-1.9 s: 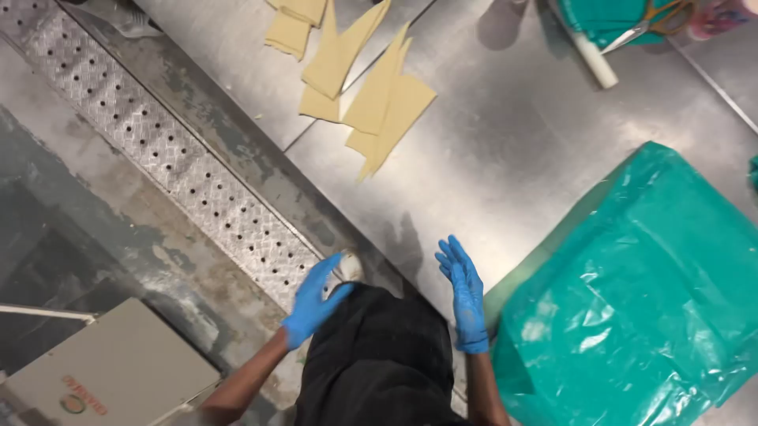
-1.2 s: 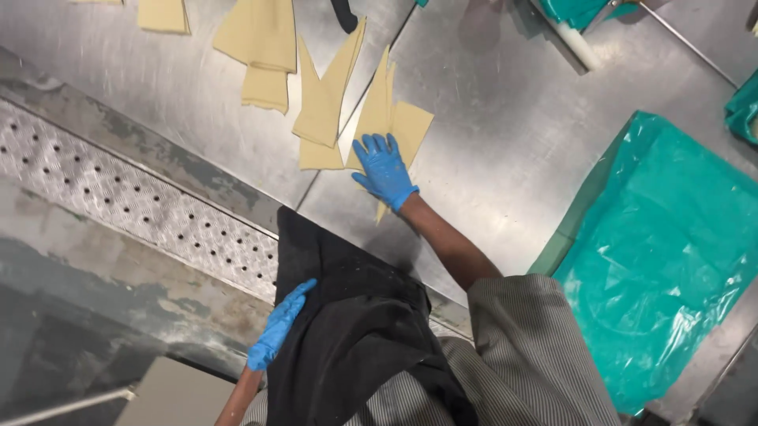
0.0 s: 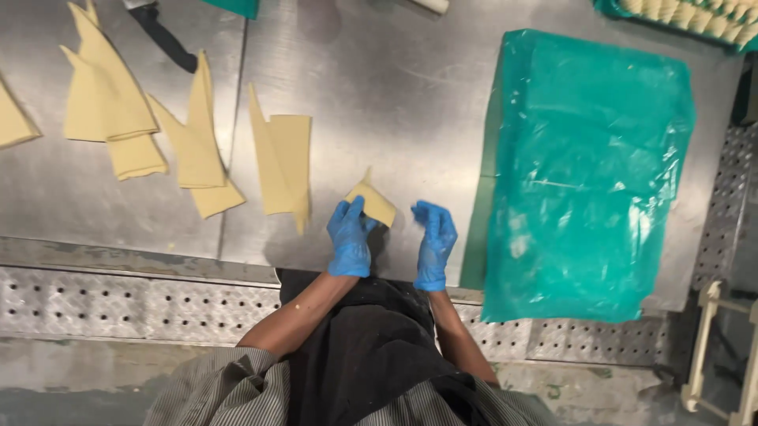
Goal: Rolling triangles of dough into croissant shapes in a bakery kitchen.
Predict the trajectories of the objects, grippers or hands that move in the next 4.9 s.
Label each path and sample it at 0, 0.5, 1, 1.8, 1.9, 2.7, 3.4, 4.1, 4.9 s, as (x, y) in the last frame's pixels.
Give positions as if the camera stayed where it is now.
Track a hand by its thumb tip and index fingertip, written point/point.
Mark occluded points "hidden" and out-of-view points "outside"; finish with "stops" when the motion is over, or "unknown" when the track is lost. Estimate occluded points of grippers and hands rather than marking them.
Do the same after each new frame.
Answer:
dough triangle: (373, 201) (371, 171) (373, 181) (372, 146) (371, 140) (373, 140) (396, 168) (378, 185) (358, 186)
left hand: (357, 198)/(359, 195) (351, 207)/(350, 197) (396, 252)/(383, 215) (392, 247)/(382, 208) (392, 246)/(382, 207) (398, 239)/(385, 198) (393, 252)/(371, 211) (370, 284)/(364, 243) (372, 270)/(360, 231)
right hand: (419, 211)/(408, 205) (377, 135)/(358, 136) (373, 155)/(364, 158) (373, 37)/(361, 48) (372, 26)/(361, 38) (380, 1)/(376, 3) (395, 251)/(410, 217) (375, 274)/(379, 241) (362, 257)/(366, 224)

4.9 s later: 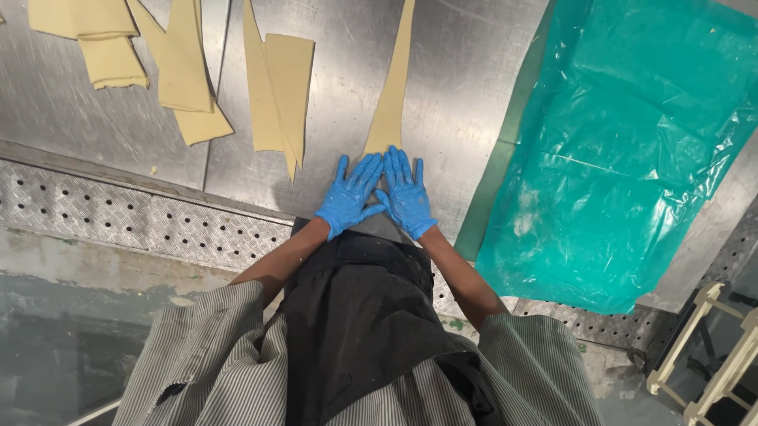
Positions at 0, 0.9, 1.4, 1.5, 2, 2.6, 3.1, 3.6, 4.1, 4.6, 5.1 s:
dough triangle: (388, 109) (387, 100) (385, 103) (387, 101) (386, 99) (386, 105) (386, 114) (384, 117) (382, 122) (388, 112) (416, 166)
left hand: (385, 207)/(380, 163) (389, 202)/(380, 159) (389, 193)/(380, 149) (389, 198)/(381, 154) (388, 181)/(380, 139) (388, 174)/(378, 133) (378, 159)/(380, 145) (378, 156)/(380, 133) (379, 153)/(380, 133) (379, 145)/(399, 118) (403, 161)/(415, 148)
right hand: (376, 191)/(387, 156) (382, 190)/(387, 154) (383, 185)/(387, 150) (383, 184)/(387, 149) (385, 179)/(386, 142) (386, 169)/(387, 138) (385, 161)/(384, 148) (385, 158)/(382, 143) (382, 154)/(381, 137) (387, 147)/(392, 124) (417, 176)/(418, 123)

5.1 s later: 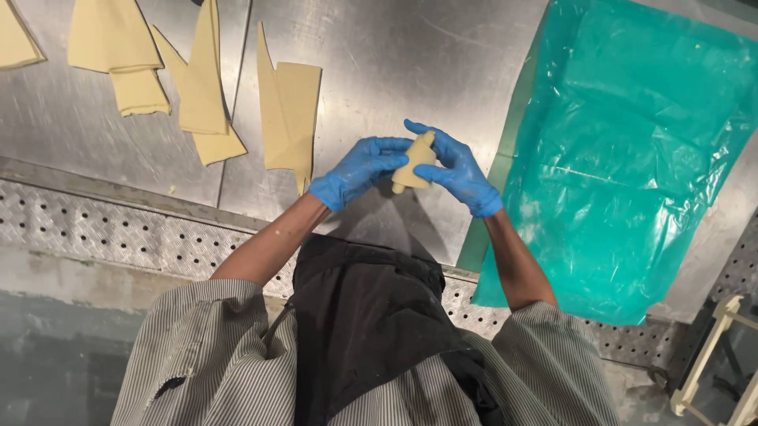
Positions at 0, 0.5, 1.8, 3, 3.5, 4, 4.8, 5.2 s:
dough triangle: (415, 163) (443, 211) (454, 243) (456, 248) (461, 245) (469, 252) (462, 254) (460, 256)
left hand: (403, 159)/(414, 147) (427, 208)/(439, 185) (439, 243)/(453, 215) (443, 255)/(457, 217) (442, 251)/(456, 221) (451, 260)/(467, 233) stops
right hand: (415, 171)/(414, 122) (441, 232)/(445, 160) (456, 266)/(476, 196) (450, 280)/(482, 201) (455, 278)/(492, 202) (466, 287)/(515, 209) stops

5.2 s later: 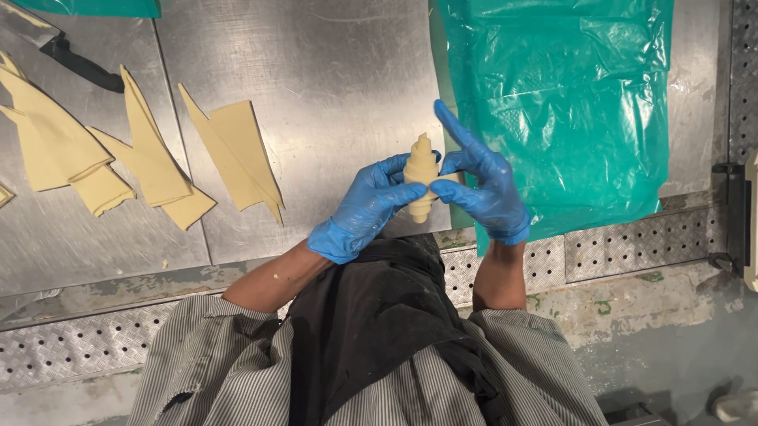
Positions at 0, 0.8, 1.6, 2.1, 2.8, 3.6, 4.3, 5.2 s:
dough triangle: (420, 176) (436, 176) (440, 177) (438, 176) (439, 168) (447, 155) (472, 122) outside
left hand: (418, 190)/(428, 160) (425, 191)/(433, 160) (425, 187)/(434, 161) (427, 188)/(434, 157) (423, 182)/(430, 155) (429, 177)/(434, 147) (444, 160)/(453, 136) (515, 16)/outside
right hand: (429, 191)/(446, 108) (436, 194)/(458, 114) (444, 188)/(469, 114) (443, 185)/(471, 111) (443, 180)/(473, 110) (449, 174)/(473, 109) (472, 149)/(494, 95) outside

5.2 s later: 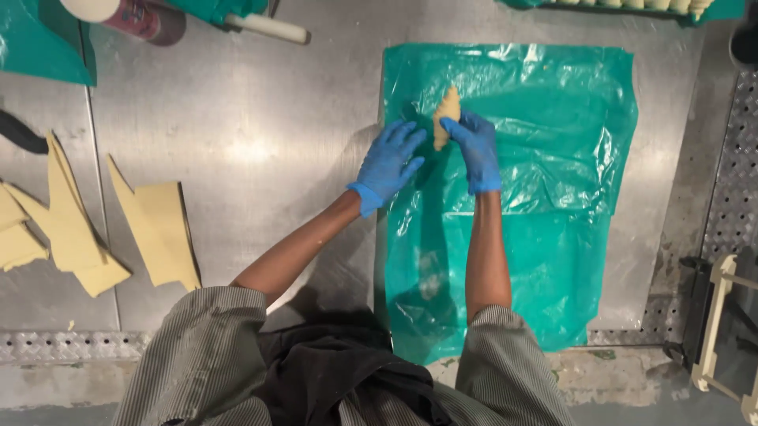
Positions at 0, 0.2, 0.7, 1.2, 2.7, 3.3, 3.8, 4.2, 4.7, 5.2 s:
dough triangle: (447, 117) (428, 81) (434, 77) (444, 78) (414, 87) stops
dough triangle: (147, 234) (147, 234) (147, 234) (147, 234) (247, 233) (302, 191) (309, 232) (301, 249) (300, 249) (298, 233)
left hand: (420, 162)/(423, 131) (422, 159)/(423, 127) (427, 165)/(426, 131) (416, 187)/(419, 155) (219, 318)/(204, 286) (243, 264)/(276, 243) (279, 279)/(284, 268) (290, 344)/(289, 322) (304, 331)/(283, 294) (303, 332)/(284, 295)
right hand: (444, 122)/(444, 114) (424, 79)/(427, 80) (426, 77)/(435, 82) (436, 80)/(445, 92) (201, 258)/(198, 244) (250, 285)/(235, 275) (287, 246)/(271, 255) (262, 253)/(258, 250) (258, 229)/(251, 234) (228, 156)/(224, 166)

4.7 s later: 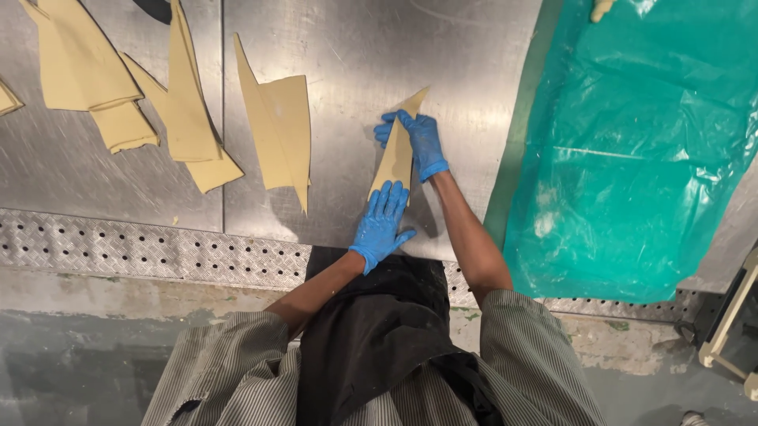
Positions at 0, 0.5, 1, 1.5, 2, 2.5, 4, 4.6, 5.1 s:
dough triangle: (396, 160) (400, 130) (399, 119) (403, 126) (396, 128) (393, 136) (394, 123) (394, 116) (392, 114)
left hand: (412, 233)/(404, 189) (414, 232)/(406, 189) (416, 229)/(407, 185) (419, 228)/(412, 184) (394, 225)/(371, 175) (392, 241)/(379, 193) (402, 226)/(390, 178) (401, 218)/(392, 171) (401, 209)/(391, 164)
right hand: (400, 112)/(386, 118) (409, 13)/(392, 27) outside outside (393, 211)/(414, 175) (391, 228)/(398, 193) (386, 207)/(393, 172) (386, 204)/(393, 169) (392, 196)/(394, 164)

